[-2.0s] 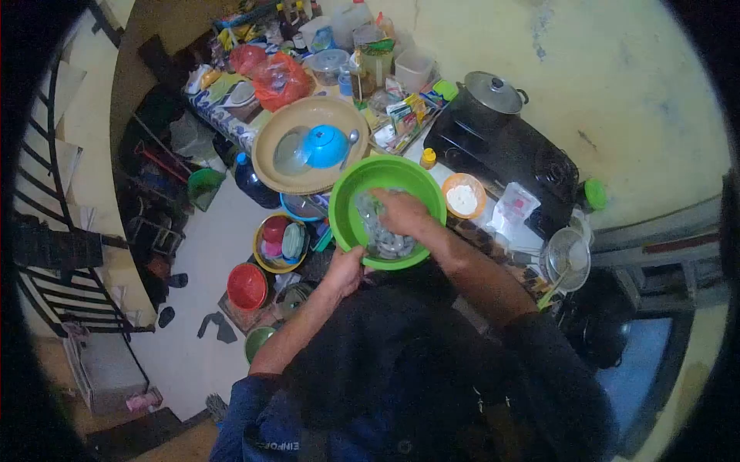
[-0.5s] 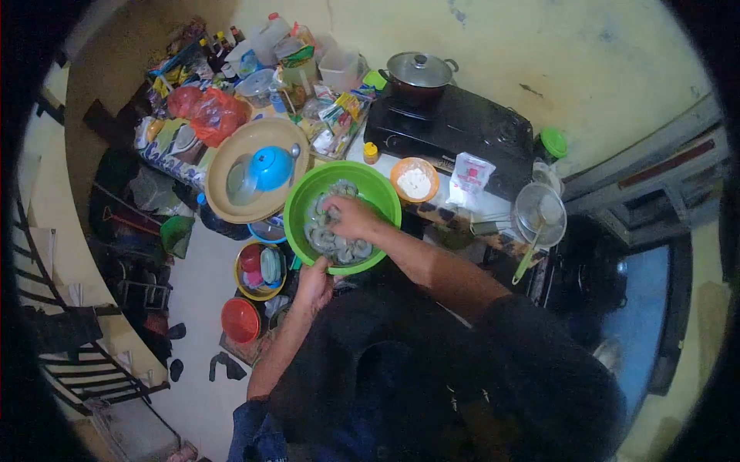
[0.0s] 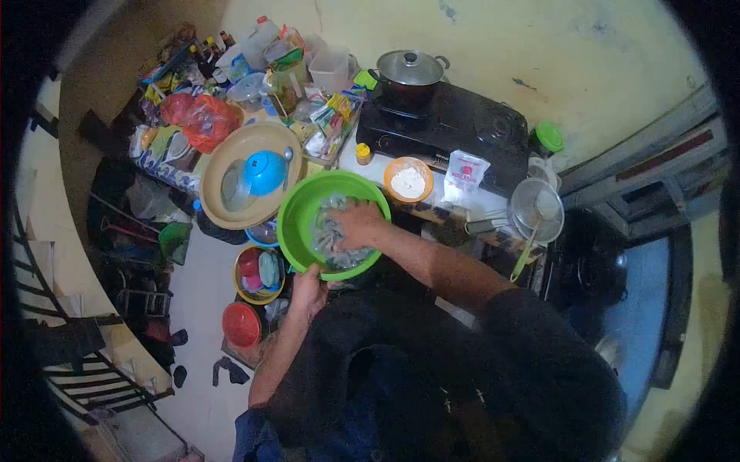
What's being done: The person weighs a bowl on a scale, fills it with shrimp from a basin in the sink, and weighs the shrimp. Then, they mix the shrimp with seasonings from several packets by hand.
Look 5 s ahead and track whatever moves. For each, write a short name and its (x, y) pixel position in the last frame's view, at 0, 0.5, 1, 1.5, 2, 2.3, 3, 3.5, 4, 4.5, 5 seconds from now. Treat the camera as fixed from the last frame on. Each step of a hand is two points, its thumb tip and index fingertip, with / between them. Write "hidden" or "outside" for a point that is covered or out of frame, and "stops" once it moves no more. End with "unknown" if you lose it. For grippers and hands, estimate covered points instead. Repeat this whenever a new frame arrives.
green plastic basin: (334, 224) (342, 218) (341, 221) (324, 228) (329, 232) (314, 235) (276, 281) (252, 325) (244, 325) (251, 322) (245, 324)
pile of raw shrimp: (340, 232) (339, 227) (341, 237) (322, 237) (331, 242) (310, 241) (281, 292) (260, 335) (256, 336) (258, 332) (252, 329)
left hand: (320, 264)/(323, 260) (327, 259)/(328, 249) (329, 258)/(329, 249) (319, 268)/(316, 257) (318, 271)/(316, 261) (308, 278)/(303, 264) (279, 322)/(271, 304) (260, 360)/(256, 345) stops
right hand: (347, 245)/(333, 219) (339, 240)/(326, 213) (330, 243)/(317, 219) (335, 253)/(321, 226) (328, 238)/(310, 225) (333, 256)/(314, 228) (281, 301)/(260, 276) (247, 334)/(237, 309) (267, 332)/(246, 309) (252, 327)/(237, 307) (269, 332)/(243, 311)

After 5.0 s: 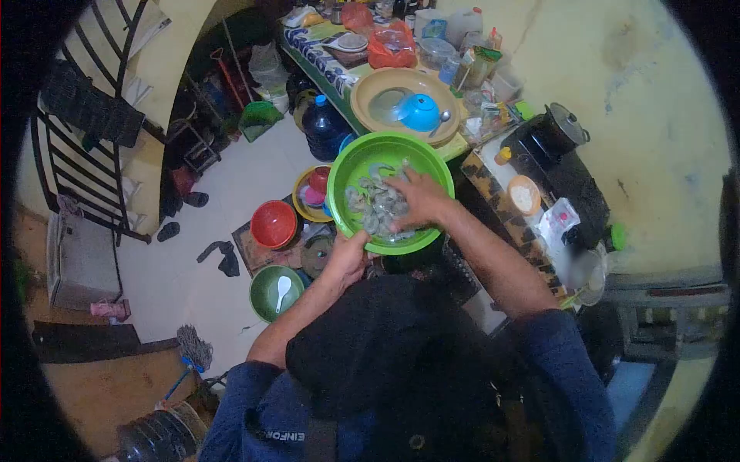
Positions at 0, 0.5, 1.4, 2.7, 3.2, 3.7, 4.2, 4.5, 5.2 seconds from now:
green plastic basin: (390, 192) (399, 195) (398, 199) (411, 200) (428, 190) (422, 175) (419, 125) (435, 115) (445, 91)
pile of raw shrimp: (382, 203) (381, 206) (381, 206) (404, 218) (424, 202) (423, 185) (418, 137) (431, 124) (440, 100)
small silver seasoning sachet: (473, 123) (473, 123) (473, 123) (473, 123) (473, 123) (473, 123) (473, 123) (490, 100) (506, 108)
left hand: (371, 233)/(371, 217) (377, 231)/(377, 218) (378, 240)/(376, 222) (387, 236)/(387, 221) (411, 215)/(411, 210) (415, 198)/(412, 194) (413, 143)/(407, 142) (432, 133)/(423, 126) (440, 102)/(432, 98)
right hand: (397, 216)/(389, 182) (373, 211)/(372, 181) (374, 211)/(371, 184) (399, 215)/(395, 192) (453, 176)/(451, 171) (488, 106)/(486, 102) (490, 99)/(489, 96) (508, 83)/(507, 81) (524, 89)/(524, 86)

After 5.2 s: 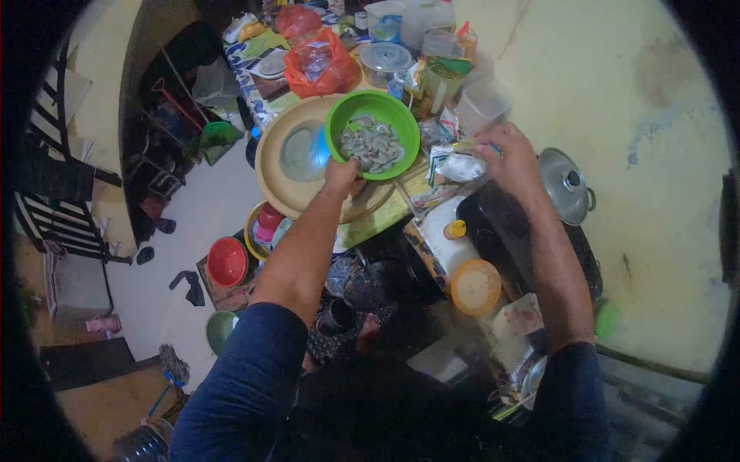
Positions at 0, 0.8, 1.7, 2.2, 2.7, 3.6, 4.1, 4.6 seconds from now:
green plastic basin: (372, 135) (357, 155) stops
pile of raw shrimp: (371, 144) (356, 162) stops
small silver seasoning sachet: (460, 166) (415, 153) (348, 135) (346, 140) (344, 147) (432, 177) (423, 177) (423, 177)
left hand: (357, 160)/(351, 151) (340, 175)/(312, 163) (334, 145)/(335, 127) (330, 149)/(327, 132) (336, 160)/(328, 144) (432, 179)/(427, 169) (327, 184)/(317, 180) (430, 202)/(427, 197)
right hand: (482, 151)/(484, 144) (422, 134)/(425, 128) (442, 185)/(445, 171) (452, 182)/(458, 166) (452, 181)/(457, 165) (495, 162)/(500, 147) (491, 173)/(496, 162) (465, 213)/(470, 205)

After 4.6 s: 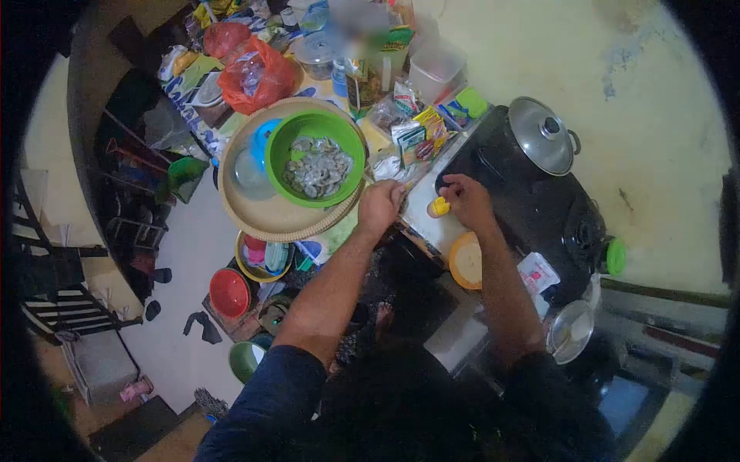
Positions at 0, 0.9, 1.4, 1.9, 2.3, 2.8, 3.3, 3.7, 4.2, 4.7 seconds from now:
green plastic basin: (316, 159) (316, 159) (316, 159) (316, 159) (316, 159) (316, 159) (315, 159) (280, 183) (267, 321) (267, 428)
pile of raw shrimp: (318, 167) (318, 167) (318, 167) (318, 167) (318, 167) (318, 167) (318, 166) (288, 190) (288, 313) (276, 405)
clear printed packet of white seasoning: hidden (344, 141) (342, 131) (352, 150) (362, 152) (403, 153) (395, 174) (395, 174) hidden hidden
left hand: (402, 188)/(398, 184) (358, 196)/(355, 198) (302, 303)/(299, 300) (304, 318)/(302, 315) (343, 222)/(334, 211) (400, 177)/(385, 169) (306, 192)/(289, 192) (274, 228)/(263, 214) (267, 368)/(254, 347) (261, 454)/(247, 434)
right hand: (443, 192)/(447, 181) (362, 162)/(358, 127) (367, 146)/(353, 113) (366, 177)/(366, 143) (365, 178)/(372, 153) (415, 160)/(424, 146) (416, 165)/(418, 154) (302, 196)/(304, 169) (285, 325)/(264, 305) (262, 429)/(252, 413)

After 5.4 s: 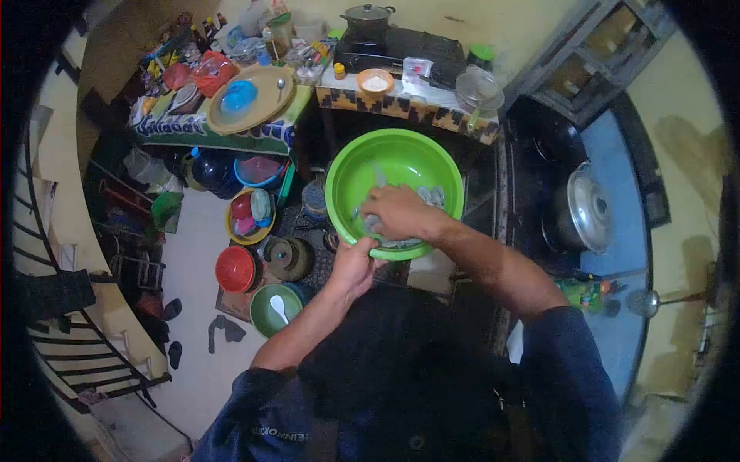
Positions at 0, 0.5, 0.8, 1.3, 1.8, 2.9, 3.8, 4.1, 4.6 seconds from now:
green plastic basin: (394, 194) (377, 228) (358, 252) (370, 248) (377, 245) (329, 241) (352, 238) (365, 233) (367, 238)
pile of raw shrimp: (395, 216) (368, 237) (345, 256) (352, 250) (374, 259) (336, 258) (352, 241) (357, 231) (365, 243)
left hand: (375, 239)/(373, 219) (361, 275)/(347, 246) (331, 297)/(327, 267) (341, 290)/(337, 261) (347, 284)/(346, 258) (302, 285)/(296, 256) (323, 277)/(319, 246) (337, 277)/(333, 245) (333, 278)/(327, 246)
right hand: (381, 227)/(368, 205) (372, 248)/(373, 216) (328, 277)/(326, 247) (350, 269)/(353, 239) (368, 266)/(368, 237) (325, 270)/(331, 242) (337, 272)/(348, 238) (327, 254)/(330, 220) (344, 268)/(342, 239)

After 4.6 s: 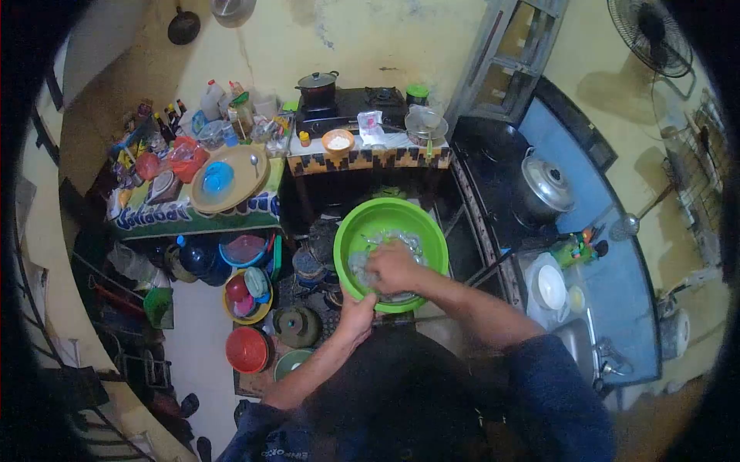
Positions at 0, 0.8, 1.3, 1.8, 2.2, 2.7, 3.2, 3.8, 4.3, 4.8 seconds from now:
green plastic basin: (391, 254) (385, 261) (385, 253) (381, 254) (376, 247) (377, 254) (374, 251) (384, 253) (390, 259) (468, 281)
pile of raw shrimp: (385, 266) (376, 272) (371, 261) (370, 260) (366, 251) (371, 265) (379, 267) (372, 261) (372, 271) (462, 284)
left hand: (375, 294)/(360, 272) (371, 297)/(362, 281) (372, 293)/(357, 273) (370, 294)/(355, 272) (366, 291)/(342, 266) (369, 297)/(350, 272) (366, 295)/(347, 273) (374, 295)/(361, 274) (377, 296)/(372, 279) (439, 308)/(441, 290)
right hand: (378, 287)/(368, 264) (369, 290)/(361, 264) (357, 273)/(359, 248) (365, 289)/(352, 269) (368, 280)/(373, 257) (371, 284)/(359, 262) (375, 278)/(374, 256) (360, 274)/(351, 253) (386, 284)/(381, 259) (472, 297)/(472, 288)

